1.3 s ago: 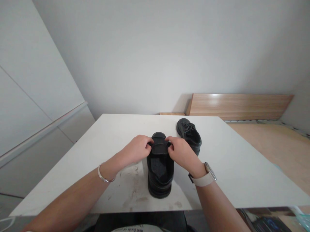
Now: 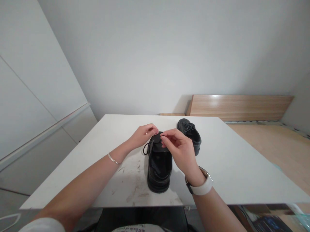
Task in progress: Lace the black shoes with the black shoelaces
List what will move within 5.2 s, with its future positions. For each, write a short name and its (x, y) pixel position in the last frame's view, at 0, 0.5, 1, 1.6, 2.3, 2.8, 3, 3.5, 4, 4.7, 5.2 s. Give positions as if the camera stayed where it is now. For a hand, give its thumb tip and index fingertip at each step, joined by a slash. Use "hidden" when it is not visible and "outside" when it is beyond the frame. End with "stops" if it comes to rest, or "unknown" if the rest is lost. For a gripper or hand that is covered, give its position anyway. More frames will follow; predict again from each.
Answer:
black shoelace: (152, 142) (152, 140) (156, 95) (157, 80) (169, 110) (163, 101) (161, 128) (161, 141) (160, 143) stops
left hand: (158, 131)/(157, 135) (153, 136)/(151, 137) (159, 126)/(164, 140) (172, 144)/(170, 143) (176, 91)/(178, 92) (181, 72)/(172, 83) (133, 65)/(140, 72) (107, 113)/(107, 113) (141, 136)/(144, 137) (153, 143)/(155, 145) (159, 147)/(160, 145)
right hand: (162, 137)/(161, 137) (163, 129)/(162, 131) (160, 49)/(157, 56) unknown

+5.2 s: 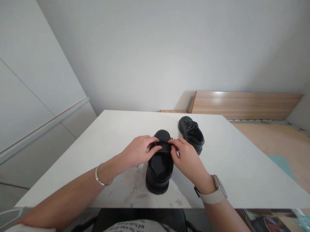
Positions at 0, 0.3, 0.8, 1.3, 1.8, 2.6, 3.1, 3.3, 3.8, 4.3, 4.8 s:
black shoelace: (163, 142) (163, 142) (160, 141) (162, 131) (159, 130) (162, 141) stops
left hand: (160, 146)/(160, 143) (155, 145)/(156, 147) (157, 121)/(158, 123) (172, 99)/(165, 102) (170, 111)/(169, 112) (134, 112)/(134, 112) (143, 136)/(146, 137) (150, 141)/(153, 144) (154, 144)/(155, 146) (158, 149)/(160, 143) (155, 147)/(155, 149)
right hand: (173, 147)/(167, 144) (172, 145)/(168, 147) (169, 128)/(168, 129) (164, 96)/(164, 99) (164, 118)/(165, 115) (200, 121)/(201, 125) (182, 147)/(182, 147) (175, 147)/(175, 149) (175, 146)/(173, 148) (172, 148)/(169, 143) (172, 149)/(169, 151)

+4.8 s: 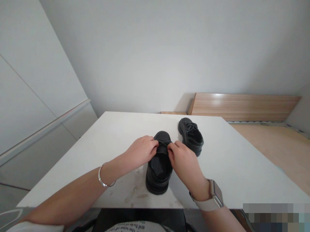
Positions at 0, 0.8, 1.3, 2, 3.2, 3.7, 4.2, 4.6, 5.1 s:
black shoelace: (163, 144) (167, 139) (168, 136) (161, 146) (164, 145) stops
left hand: (155, 148)/(156, 150) (172, 127)/(170, 128) (170, 133)/(170, 127) (146, 139)/(148, 139) (156, 151)/(162, 148) (157, 150)/(157, 153) (170, 139)/(168, 143) (170, 147)/(168, 149) (164, 152)/(168, 151)
right hand: (172, 150)/(169, 152) (172, 129)/(168, 129) (170, 133)/(168, 132) (186, 148)/(184, 148) (171, 157)/(164, 148) (173, 153)/(169, 154) (168, 140)/(164, 141) (171, 141)/(166, 140) (163, 146)/(158, 146)

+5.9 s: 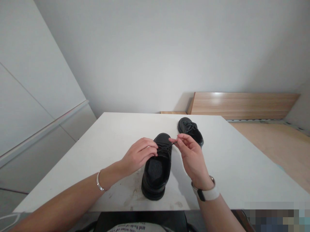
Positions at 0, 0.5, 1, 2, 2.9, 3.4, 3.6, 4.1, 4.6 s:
black leather shoe: (157, 168) (157, 168) (157, 168) (157, 168) (157, 168) (157, 168) (158, 167) (159, 156) (178, 136)
black shoelace: (165, 148) (160, 147) (163, 147) (159, 148) (163, 149) (160, 153) (159, 153) (164, 139) (164, 139)
left hand: (155, 154)/(157, 156) (164, 144)/(160, 144) (165, 150)/(164, 151) (167, 155)/(167, 156) (162, 151)/(163, 153) (153, 156)/(153, 161) (157, 160)/(156, 149) (152, 142)/(161, 135) (171, 129)/(175, 122)
right hand: (178, 139)/(179, 137) (161, 149)/(159, 146) (167, 143)/(164, 143) (164, 144)/(158, 143) (166, 148)/(162, 149) (168, 152)/(167, 153) (170, 151)/(167, 150) (207, 167)/(203, 166) (213, 170)/(209, 171)

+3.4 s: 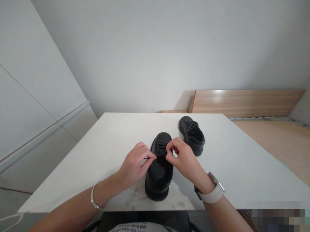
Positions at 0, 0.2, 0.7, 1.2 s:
black leather shoe: (159, 167) (160, 167) (161, 155) (179, 135)
black shoelace: (161, 152) (161, 152) (165, 138) (165, 138)
left hand: (155, 155)/(155, 160) (159, 159)/(158, 148) (154, 141)/(162, 134) (173, 128)/(176, 121)
right hand: (170, 151)/(168, 152) (171, 150)/(169, 149) (209, 166)/(206, 165) (216, 169)/(212, 170)

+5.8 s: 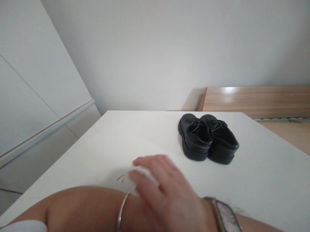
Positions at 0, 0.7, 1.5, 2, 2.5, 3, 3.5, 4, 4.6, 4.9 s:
black leather shoe: (195, 137) (174, 138) (144, 154) stops
black shoelace: (194, 123) (176, 126) (144, 136) stops
left hand: (205, 209)/(213, 207) (184, 211)/(183, 218) (143, 139)/(143, 136) (141, 134)/(142, 137) (143, 136)/(144, 136) stops
right hand: (140, 188)/(129, 175) (163, 150)/(169, 156) (150, 140)/(142, 138) (144, 138)/(142, 139) (146, 137)/(142, 137) stops

